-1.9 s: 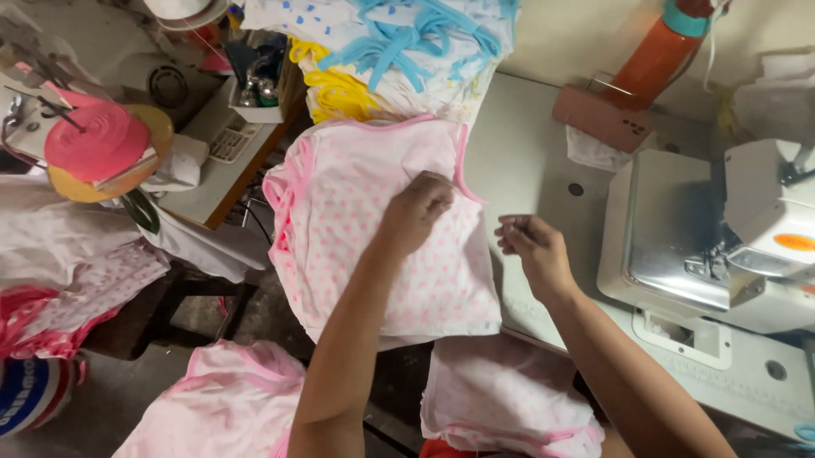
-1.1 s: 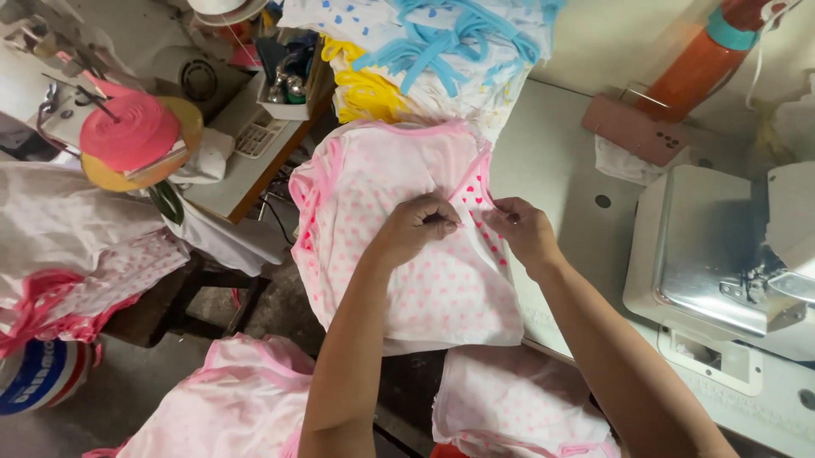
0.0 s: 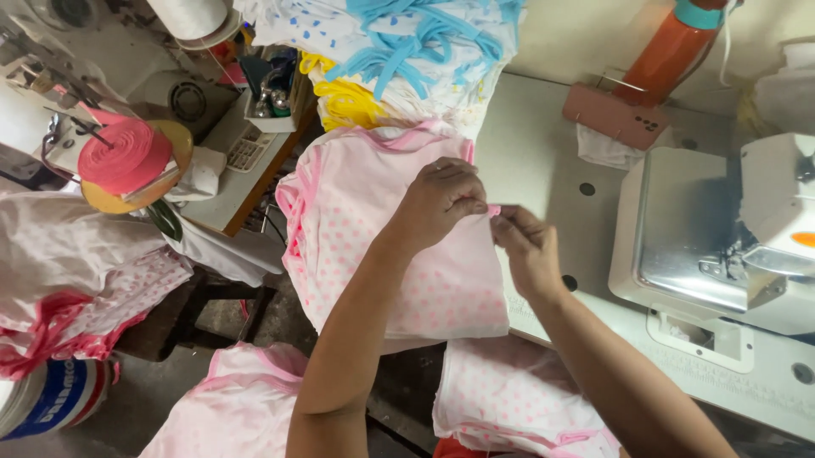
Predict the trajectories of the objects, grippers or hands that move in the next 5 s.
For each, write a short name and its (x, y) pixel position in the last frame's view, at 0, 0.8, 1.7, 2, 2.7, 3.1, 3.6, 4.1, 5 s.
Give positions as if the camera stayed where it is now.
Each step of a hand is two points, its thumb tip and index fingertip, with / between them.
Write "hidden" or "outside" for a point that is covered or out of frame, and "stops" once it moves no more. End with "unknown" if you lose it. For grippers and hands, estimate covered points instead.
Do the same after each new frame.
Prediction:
white baby vest with pink hearts and pink trim: (427, 248) (599, 315) (621, 311) (618, 308) (611, 310) (616, 312) (618, 311) (619, 314) (631, 287)
left hand: (491, 203)/(481, 200) (693, 287)/(692, 278) (707, 270)/(697, 270) (697, 231)/(687, 215) (696, 240)/(702, 195) (696, 258)/(715, 242) (699, 231)/(698, 216) (694, 244)/(719, 253) (709, 313)/(700, 317)
right hand: (491, 223)/(484, 219) (677, 363)/(678, 352) (697, 354)/(686, 347) (682, 351)/(680, 365) (670, 357)/(663, 345) (676, 356)/(669, 339) (674, 356)/(669, 336) (676, 357)/(672, 336) (716, 314)/(700, 308)

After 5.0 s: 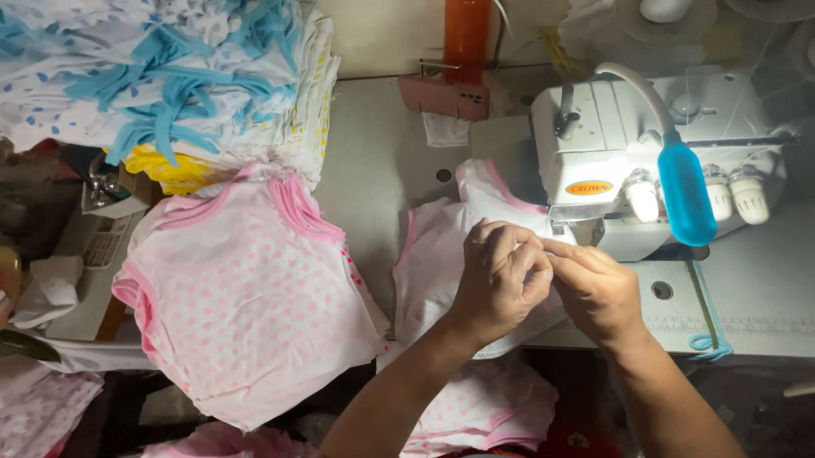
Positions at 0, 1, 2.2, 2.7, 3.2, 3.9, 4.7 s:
white baby vest with pink hearts and pink trim: (474, 261) (489, 270) (486, 270) (490, 271) (492, 270) (491, 269) (477, 187)
left hand: (541, 264)/(532, 271) (572, 342)/(569, 338) (546, 363)/(552, 363) (566, 373)/(581, 375) (563, 369)/(576, 371) (534, 260)/(540, 238) (479, 145)/(487, 123)
right hand: (553, 261)/(536, 261) (584, 330)/(590, 335) (556, 348)/(552, 338) (586, 389)/(597, 338) (580, 383)/(599, 330) (563, 374)/(561, 360) (574, 260)/(568, 244)

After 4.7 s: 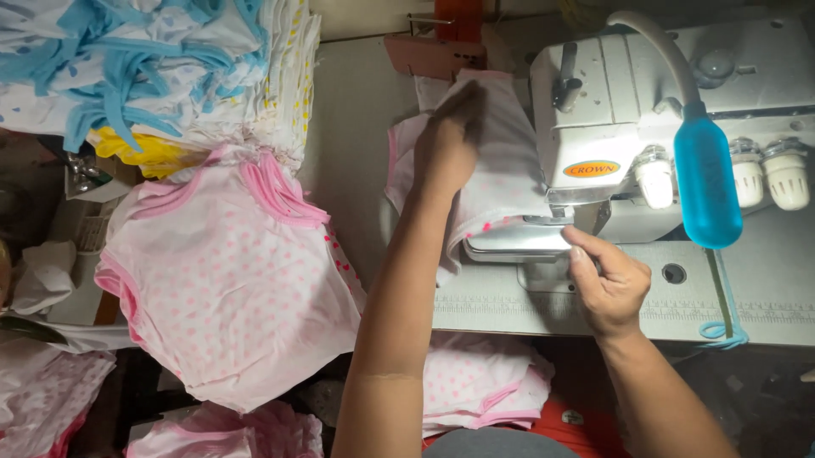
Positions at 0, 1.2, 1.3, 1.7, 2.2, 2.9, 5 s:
white baby vest with pink hearts and pink trim: (471, 165) (495, 287) (507, 287) (505, 280) (464, 231) (490, 378) outside
small stack of pink-and-white baby vests: (474, 384) (474, 384) (474, 384) (474, 384) (474, 384) (474, 384) outside
left hand: (473, 118)/(483, 92) (525, 238)/(549, 222) (527, 232)/(544, 204) (531, 200)/(542, 194) (464, 132)/(475, 104) (406, 350)/(422, 314) outside
right hand: (577, 249)/(570, 230) (555, 296)/(551, 294) (574, 306)/(595, 266) (566, 302)/(566, 285) (487, 281)/(483, 242) (583, 400)/(572, 380) unknown

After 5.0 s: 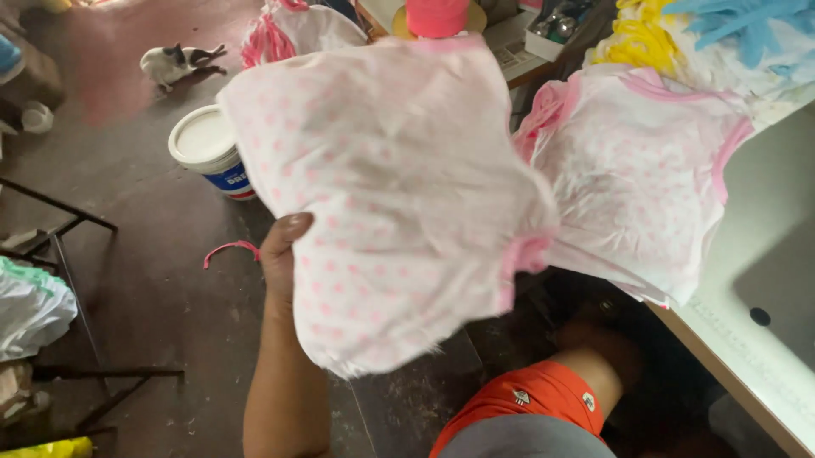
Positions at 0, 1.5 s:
white baby vest with pink hearts and pink trim: (388, 197) (371, 268)
small stack of pink-and-white baby vests: (388, 216) (373, 274)
left hand: (330, 225)/(355, 201) (614, 401)/(620, 406)

